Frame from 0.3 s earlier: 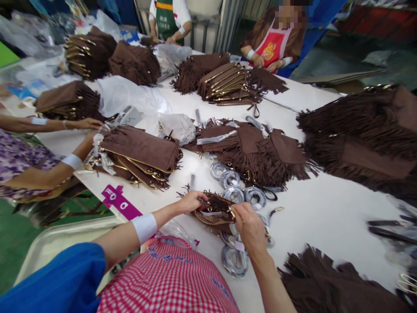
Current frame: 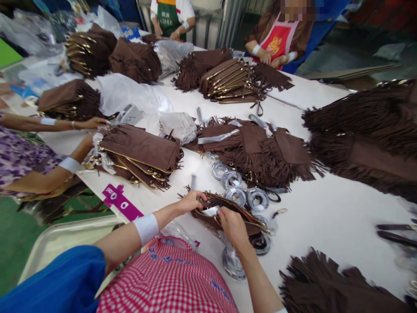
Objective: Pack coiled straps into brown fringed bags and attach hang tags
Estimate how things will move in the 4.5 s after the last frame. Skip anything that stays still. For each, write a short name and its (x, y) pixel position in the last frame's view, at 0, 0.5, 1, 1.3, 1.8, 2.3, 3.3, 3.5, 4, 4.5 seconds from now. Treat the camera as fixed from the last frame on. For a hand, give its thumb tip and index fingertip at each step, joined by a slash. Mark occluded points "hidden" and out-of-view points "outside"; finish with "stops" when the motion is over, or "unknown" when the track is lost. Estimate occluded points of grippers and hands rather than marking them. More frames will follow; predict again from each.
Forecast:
brown fringed bag: (228, 217) (230, 217) (232, 217) (232, 219) (232, 227) stops
left hand: (203, 210)/(206, 202) (208, 207)/(208, 203) (208, 207)/(209, 204) (209, 207)/(211, 209) (215, 216)/(218, 221) (215, 223)/(215, 226) (215, 220)/(214, 226) (214, 221)/(215, 227) (215, 221)/(215, 228) (213, 224)/(214, 231)
right hand: (219, 211)/(216, 217) (215, 214)/(213, 220) (215, 210)/(212, 218) (211, 210)/(209, 217) (227, 222)/(224, 219) (222, 224)/(220, 219) (220, 221)/(217, 221) (219, 222)/(216, 224) (220, 224)/(217, 222) (219, 227)/(215, 230)

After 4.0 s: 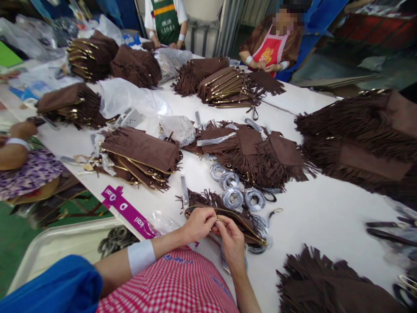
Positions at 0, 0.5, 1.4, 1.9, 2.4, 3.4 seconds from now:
brown fringed bag: (229, 221) (229, 221) (225, 222) (226, 221) (223, 224) (199, 205)
coiled strap in plastic wrap: (225, 261) (225, 261) (226, 259) (214, 240) (221, 250) (239, 273)
left hand: (214, 219)/(214, 226) (212, 222)/(213, 229) (205, 219)/(210, 208) (209, 215)/(210, 217) (215, 227)/(216, 232) (234, 257)/(242, 255)
right hand: (219, 222)/(216, 220) (218, 225)/(214, 227) (237, 253)/(228, 235) (231, 262)/(220, 241) (227, 235)/(223, 222) (236, 264)/(234, 272)

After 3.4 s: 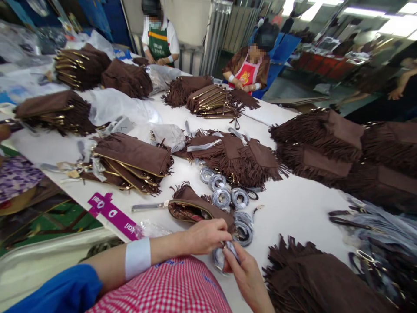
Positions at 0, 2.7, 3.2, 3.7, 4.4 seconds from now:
brown hang tag: hidden hidden hidden (203, 169) (244, 245)

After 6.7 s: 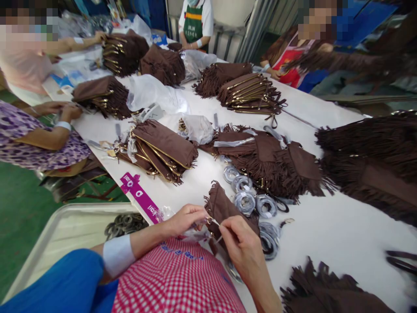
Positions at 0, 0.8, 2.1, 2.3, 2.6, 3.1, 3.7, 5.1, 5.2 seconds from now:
brown hang tag: (220, 241) (217, 247) hidden hidden hidden hidden (215, 240) (211, 242) (211, 242)
left hand: (208, 217)/(208, 225) (211, 237)/(207, 230) (214, 243)/(211, 233) (213, 244)/(213, 235) (210, 241)/(214, 240) (208, 228)/(207, 223) (207, 212)/(209, 209) (206, 217)/(209, 223) (207, 219)/(209, 223)
right hand: (224, 227)/(221, 235) (221, 235)/(220, 243) (219, 238)/(219, 246) (218, 237)/(218, 247) (217, 240)/(217, 251) (219, 244)/(217, 234) (213, 219)/(208, 216) (214, 214)/(212, 221) (215, 214)/(213, 221)

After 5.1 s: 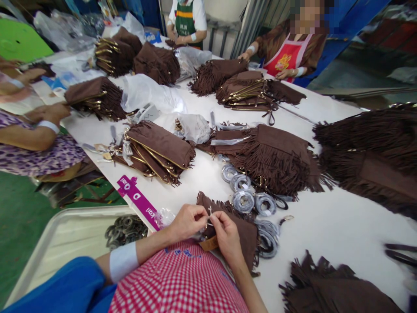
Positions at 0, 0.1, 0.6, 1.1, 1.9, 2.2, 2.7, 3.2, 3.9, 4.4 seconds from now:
brown fringed bag: (231, 230) (231, 230) (231, 230) (231, 230) (231, 230) (231, 230) (231, 230) (228, 222) (213, 210) (173, 127)
brown hang tag: (209, 244) (209, 244) (212, 247) (215, 229) (213, 213) (211, 212) (205, 211) (191, 205) (185, 180) hidden
left hand: (204, 219)/(207, 225) (205, 221)/(207, 225) (203, 219)/(201, 220) (205, 214)/(204, 219) (198, 205)/(196, 208) (196, 205)/(195, 207) (199, 210)/(196, 214) (189, 200)/(192, 203) (201, 210)/(210, 204) (158, 121)/(171, 124)
right hand: (212, 216)/(210, 223) (213, 216)/(211, 223) (218, 229)/(212, 231) (223, 224)/(222, 226) (220, 221)/(216, 222) (220, 222)/(214, 222) (215, 221)/(208, 225) (219, 233)/(213, 221) unknown

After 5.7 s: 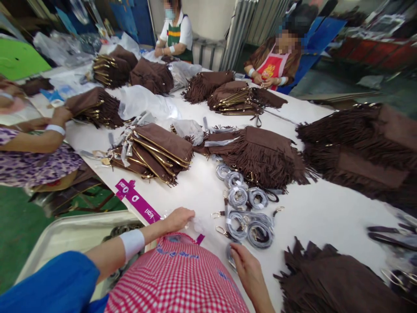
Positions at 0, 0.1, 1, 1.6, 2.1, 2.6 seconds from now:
small clear plastic bag: (201, 221) (203, 221) (174, 208) (184, 208) stops
coiled strap in plastic wrap: (233, 256) (233, 256) (233, 256) (245, 250) (245, 255) (245, 255)
right hand: (232, 251)/(228, 246) (233, 236)/(228, 231) (275, 239)/(271, 243) (253, 264)/(245, 260) (264, 279)/(256, 279) (266, 262)/(259, 266)

